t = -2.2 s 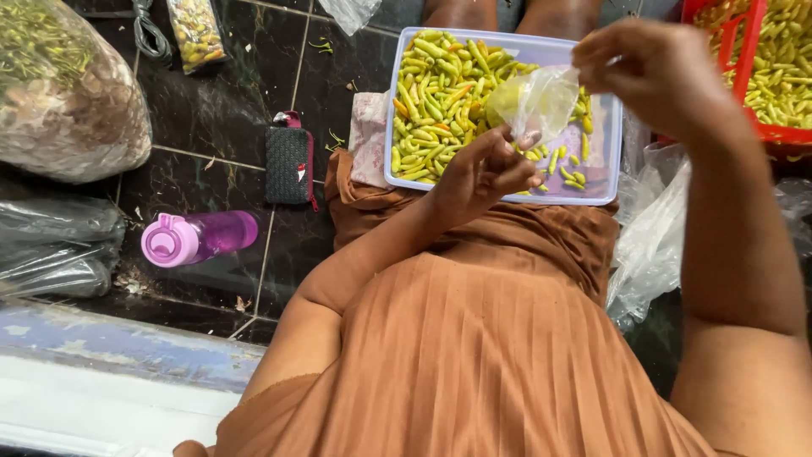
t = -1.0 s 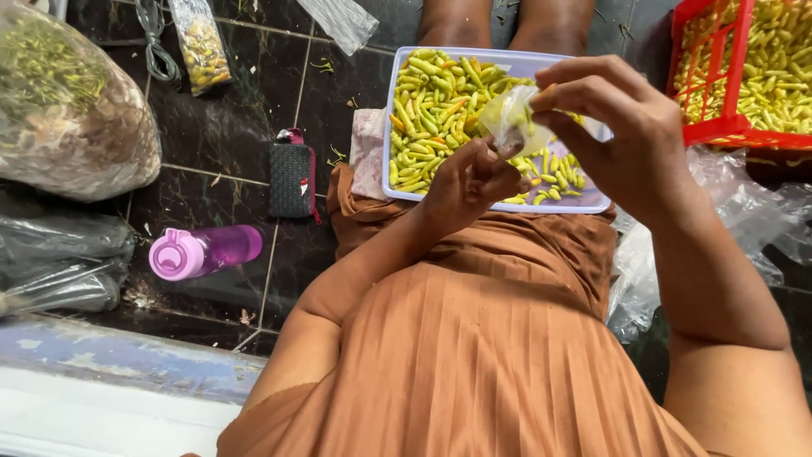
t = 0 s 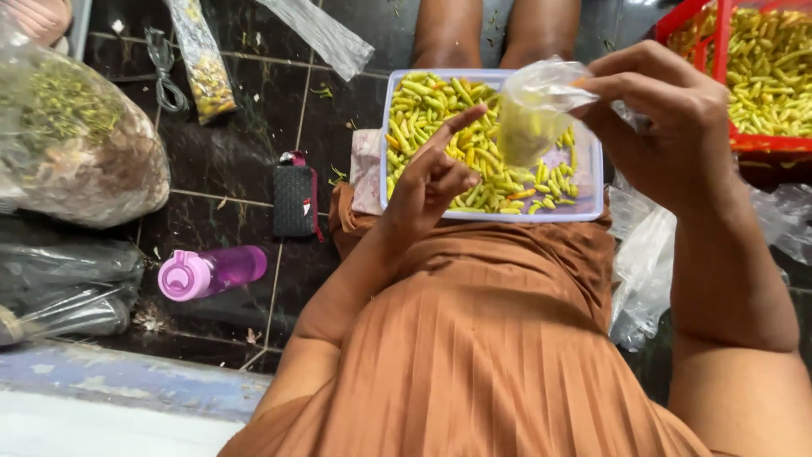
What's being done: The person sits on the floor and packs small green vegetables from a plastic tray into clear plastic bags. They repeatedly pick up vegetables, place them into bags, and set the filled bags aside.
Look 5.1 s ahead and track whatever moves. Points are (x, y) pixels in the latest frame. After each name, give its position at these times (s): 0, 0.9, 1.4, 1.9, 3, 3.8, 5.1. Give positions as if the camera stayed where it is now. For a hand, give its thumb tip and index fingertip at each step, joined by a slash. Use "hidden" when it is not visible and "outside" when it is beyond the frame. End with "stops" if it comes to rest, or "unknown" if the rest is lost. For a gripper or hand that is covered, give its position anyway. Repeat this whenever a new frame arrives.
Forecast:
small clear plastic bag of green chilies: (535, 114) (521, 163) (472, 168) (472, 169) (466, 175) (520, 207) (493, 164)
left hand: (452, 148)/(480, 112) (483, 196)/(496, 200) (458, 209)/(439, 198) (452, 202)/(434, 201) (458, 216)/(443, 211) (520, 264)/(541, 238) (498, 215)/(516, 191)
right hand: (569, 100)/(579, 91) (564, 121)/(563, 118) outside outside unknown

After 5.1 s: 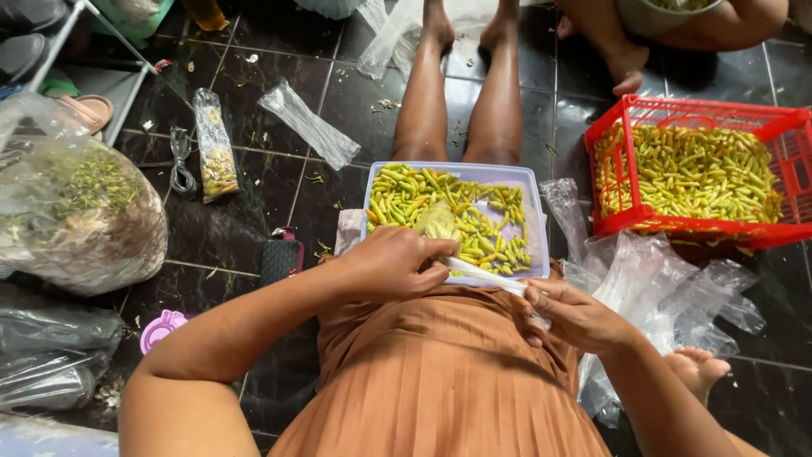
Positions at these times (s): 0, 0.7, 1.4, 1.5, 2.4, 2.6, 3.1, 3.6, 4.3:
small clear plastic bag of green chilies: (440, 231) (434, 260) (567, 283) (567, 299) (477, 280) (472, 275) (472, 311) (472, 282) (464, 291)
left hand: (443, 270)/(460, 253) (442, 245)/(442, 259) (511, 322)/(528, 317) (503, 322)/(542, 315) (468, 297)/(479, 304) (462, 306)/(467, 316) (453, 307)/(475, 318) (452, 309)/(465, 316) (448, 289)/(484, 299)
right hand: (528, 290)/(518, 312) (505, 274)/(505, 302) (529, 260)/(513, 270) (531, 260)/(520, 279) (493, 274)/(482, 268) (492, 287)/(481, 282) (495, 299)/(483, 291) (498, 304)/(485, 288) (479, 307)/(481, 297)

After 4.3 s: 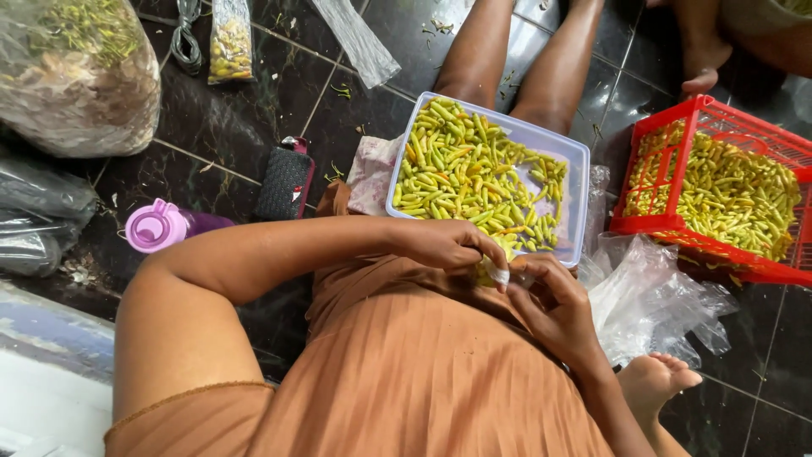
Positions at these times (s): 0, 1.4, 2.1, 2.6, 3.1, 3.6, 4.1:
small clear plastic bag of green chilies: (495, 264) (520, 277) (502, 270) (518, 262) (533, 270) (530, 272) (530, 256)
left hand: (477, 257)/(514, 277) (490, 284)/(529, 286) (491, 291)/(506, 310) (511, 277)/(526, 286) (522, 276)/(528, 302) (521, 271)/(526, 288) (514, 263)/(508, 273)
right hand: (507, 284)/(513, 275) (538, 282)/(559, 276) (509, 296)/(539, 275) (534, 280)/(555, 271) (539, 292)/(573, 260) (536, 275)/(578, 266) (526, 277)/(546, 254)

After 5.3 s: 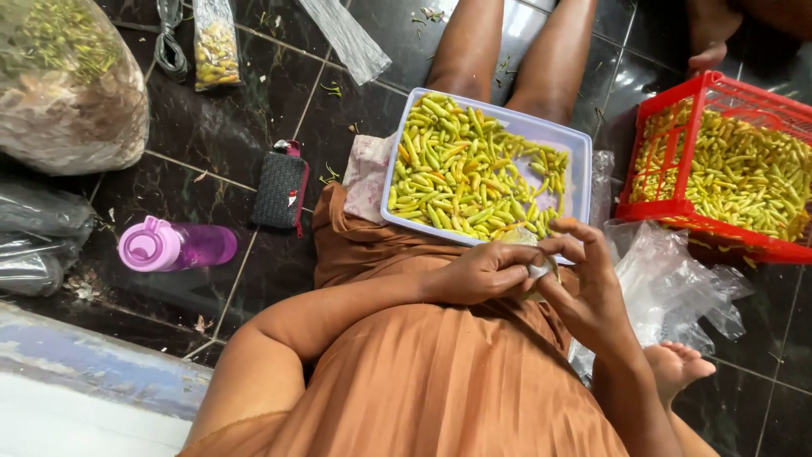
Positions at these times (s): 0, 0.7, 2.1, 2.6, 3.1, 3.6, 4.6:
small clear plastic bag of green chilies: (530, 255) (545, 261) (534, 291) (532, 291) (531, 290) (532, 255) (535, 262)
left hand: (530, 267)/(535, 284) (528, 282)/(545, 285) (514, 282)/(502, 302) (515, 285)/(499, 306) (512, 272)/(508, 289) (510, 244)/(501, 266) (525, 247)/(524, 268)
right hand: (545, 275)/(556, 219) (546, 284)/(580, 262) (535, 297)/(559, 281) (530, 294)/(561, 292) (526, 284)/(557, 277) (520, 266)/(555, 253) (542, 251)/(555, 244)

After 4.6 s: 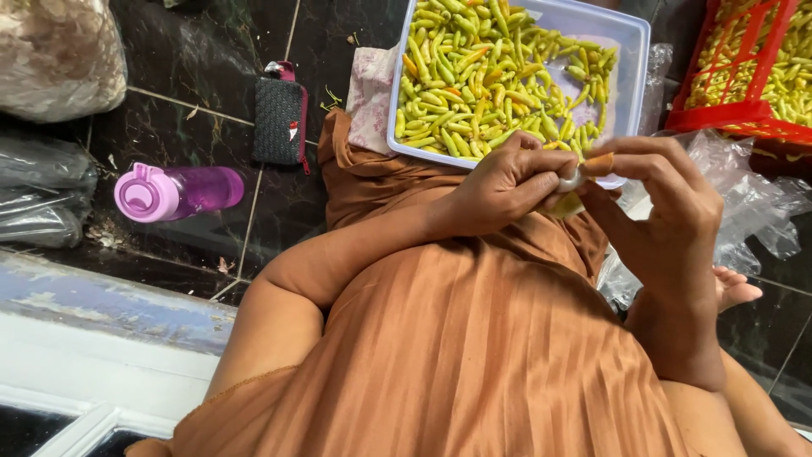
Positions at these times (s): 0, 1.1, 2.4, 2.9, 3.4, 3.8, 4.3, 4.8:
small clear plastic bag of green chilies: (567, 190) (566, 182) (561, 199) (556, 215) (550, 204) (562, 202) (553, 217) (550, 202)
left hand: (557, 173)/(553, 198) (537, 180)/(536, 195) (527, 198)/(516, 220) (531, 212)/(522, 232) (523, 203)/(510, 224) (530, 191)/(507, 212) (529, 188)/(517, 209) (538, 174)/(526, 197)
right hand: (577, 177)/(595, 168) (606, 145)/(607, 133) (582, 157)/(576, 135) (562, 195)/(542, 147) (635, 162)/(638, 97) (586, 160)/(576, 133) (562, 205)/(550, 189) (551, 191)/(559, 176)

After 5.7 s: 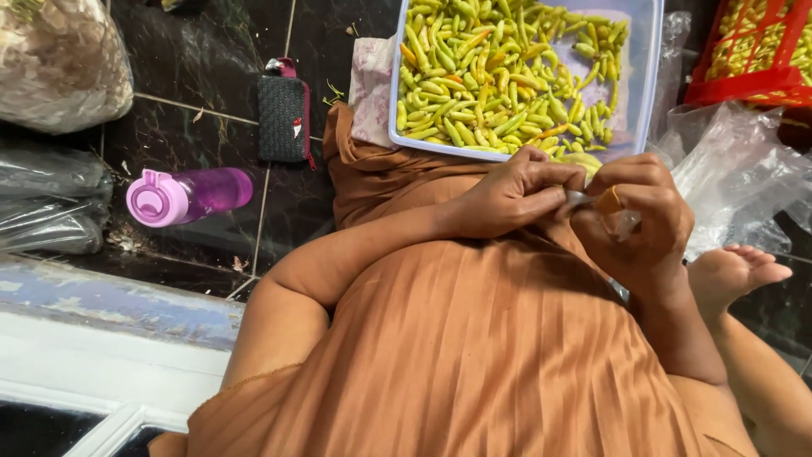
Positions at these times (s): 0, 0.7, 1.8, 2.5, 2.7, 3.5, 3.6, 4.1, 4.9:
small clear plastic bag of green chilies: (584, 185) (603, 187) (568, 169) (562, 194) (566, 180) (570, 163) (572, 160) (576, 158) (561, 165)
left hand: (561, 192)/(559, 211) (557, 190)/(570, 203) (530, 181)/(522, 204) (538, 201)/(517, 234) (533, 186)/(545, 206) (541, 174)/(523, 205) (544, 172)/(529, 207) (548, 173)/(542, 200) (550, 171)/(544, 189)
right hand: (588, 194)/(612, 199) (585, 187)/(637, 168) (555, 184)/(612, 193) (553, 225)/(608, 238) (552, 198)/(607, 211) (559, 182)/(593, 188) (563, 181)/(595, 188) (560, 171)/(613, 174) (550, 175)/(553, 176)

